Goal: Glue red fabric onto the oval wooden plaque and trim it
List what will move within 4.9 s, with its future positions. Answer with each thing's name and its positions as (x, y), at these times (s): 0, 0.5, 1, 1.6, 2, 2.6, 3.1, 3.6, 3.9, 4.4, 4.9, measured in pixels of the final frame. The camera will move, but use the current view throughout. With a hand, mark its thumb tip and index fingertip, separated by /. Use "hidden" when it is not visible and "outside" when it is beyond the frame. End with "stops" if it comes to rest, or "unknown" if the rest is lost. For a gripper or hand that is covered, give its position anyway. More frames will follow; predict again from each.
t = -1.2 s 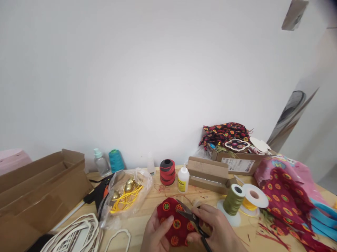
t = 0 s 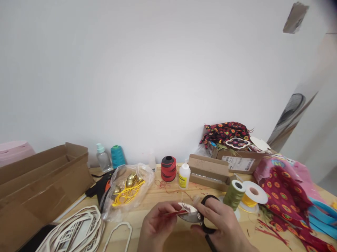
oval plaque covered in red patterned fabric: (170, 216) (174, 218) (176, 215) (178, 217) (178, 217) (179, 218) (179, 220) (178, 218) (177, 218) (178, 221) (178, 226)
left hand: (178, 213)/(174, 214) (179, 223)/(173, 224) (181, 214)/(178, 207) (180, 212)/(179, 201) (180, 212)/(177, 202) (178, 214)/(178, 203) (178, 214)/(178, 203) (178, 211)/(177, 200) (178, 211)/(177, 200) (178, 212)/(178, 200) (182, 214)/(180, 205)
right hand: (196, 221)/(192, 209) (204, 217)/(197, 208) (198, 217)/(195, 204) (195, 218)/(192, 204) (195, 220)/(193, 205) (194, 225)/(197, 216) (195, 227)/(202, 223) (197, 245)/(195, 212) (195, 235)/(195, 214) (193, 226)/(197, 213) (194, 230)/(201, 221)

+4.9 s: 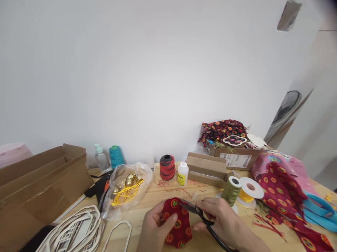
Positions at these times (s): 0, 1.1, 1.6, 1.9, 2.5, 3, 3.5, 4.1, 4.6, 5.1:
oval plaque covered in red patterned fabric: (176, 223) (175, 223) (173, 219) (171, 219) (174, 224) (175, 226) (169, 214) (170, 214) (170, 217) (171, 222)
right hand: (192, 226)/(199, 218) (197, 237)/(197, 209) (194, 232)/(196, 210) (195, 226)/(197, 210) (194, 225)/(196, 205) (195, 222)/(195, 204) (197, 217)/(197, 204) (200, 216)/(197, 204) (195, 227)/(196, 207) (195, 225)/(196, 208)

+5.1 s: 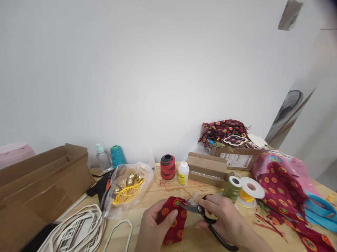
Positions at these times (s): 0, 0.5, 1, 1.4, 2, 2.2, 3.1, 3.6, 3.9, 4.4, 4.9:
oval plaque covered in red patterned fabric: (172, 220) (173, 223) (174, 225) (173, 224) (171, 222) (172, 223) (172, 223) (180, 231) (171, 224) (171, 224) (176, 230)
left hand: (177, 208)/(178, 200) (179, 210)/(180, 202) (179, 211)/(180, 203) (178, 209)/(178, 202) (176, 207)/(175, 198) (177, 209)/(177, 201) (185, 215)/(187, 212) (187, 219)/(186, 208) (176, 207)/(175, 198) (177, 208)/(176, 199) (184, 213)/(182, 203)
right hand: (196, 224)/(196, 208) (195, 226)/(198, 213) (198, 222)/(203, 219) (197, 231)/(200, 214) (200, 238)/(198, 208) (198, 222)/(198, 205) (200, 213)/(197, 201) (198, 210)/(195, 200) (199, 218)/(197, 203) (190, 233)/(196, 220) (194, 222)/(192, 204)

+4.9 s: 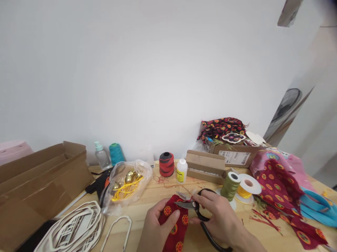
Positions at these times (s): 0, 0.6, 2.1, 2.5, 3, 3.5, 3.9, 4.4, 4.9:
oval plaque covered in red patterned fabric: (174, 225) (175, 226) (173, 227) (173, 223) (179, 227) (180, 210) (156, 197) (157, 197) (160, 199)
black-handled scissors: (199, 209) (199, 209) (201, 208) (209, 201) (206, 212) (214, 201) (202, 205) (199, 210) (199, 207)
left hand: (181, 208)/(180, 199) (182, 210)/(182, 200) (181, 210)/(181, 199) (179, 209)/(177, 199) (186, 219)/(183, 203) (188, 218)/(185, 193) (165, 197)/(157, 188) (166, 195)/(161, 193) (170, 198)/(163, 194)
right hand: (191, 217)/(190, 200) (192, 216)/(191, 199) (192, 224)/(193, 204) (197, 201)/(198, 191) (193, 212)/(191, 201) (200, 195)/(201, 190) (191, 210)/(193, 202) (189, 216)/(197, 217) (191, 211)/(192, 205)

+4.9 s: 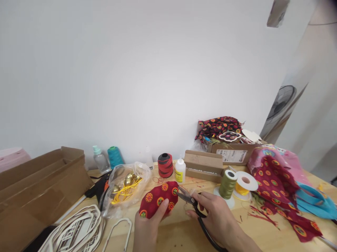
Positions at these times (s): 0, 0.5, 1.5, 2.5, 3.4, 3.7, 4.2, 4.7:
oval plaque covered in red patterned fabric: (159, 200) (161, 201) (161, 201) (166, 205) (163, 200) (168, 203) (169, 206) (161, 205)
black-handled scissors: (198, 206) (198, 206) (203, 207) (204, 210) (201, 209) (202, 210) (202, 210) (204, 204)
left hand: (168, 198)/(162, 195) (171, 200)/(164, 194) (170, 199)/(166, 193) (175, 203)/(171, 196) (169, 200)/(164, 203) (174, 203)/(169, 212) (175, 205)/(171, 209) (170, 204)/(169, 204)
right hand: (190, 210)/(191, 204) (188, 207)/(192, 202) (190, 223)/(197, 210) (191, 219)/(200, 216) (190, 226)/(193, 214) (189, 226)/(194, 212) (191, 220)/(205, 218) (200, 211)/(192, 206)

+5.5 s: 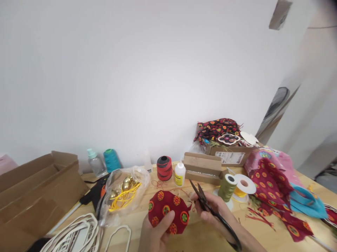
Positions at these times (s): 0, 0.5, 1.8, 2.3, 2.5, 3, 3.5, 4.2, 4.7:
oval plaque covered in red patterned fabric: (168, 212) (167, 212) (170, 217) (171, 215) (171, 215) (172, 216) (172, 216) (173, 217) (174, 218)
black-handled scissors: (207, 207) (202, 229) (202, 240) (216, 236) (209, 241) (206, 239) (206, 239) stops
left hand: (176, 211)/(170, 202) (176, 213)/(170, 204) (178, 216)/(174, 208) (181, 217)/(175, 208) (180, 216)/(176, 208) (180, 215)/(177, 209) (180, 216)/(177, 210) stops
right hand: (203, 214)/(193, 201) (191, 241)/(193, 220) (187, 242)/(201, 250) (202, 243)/(206, 237) outside/(202, 242) (197, 251)/(198, 237) (193, 246)/(207, 251) outside/(205, 246) outside/(206, 247)

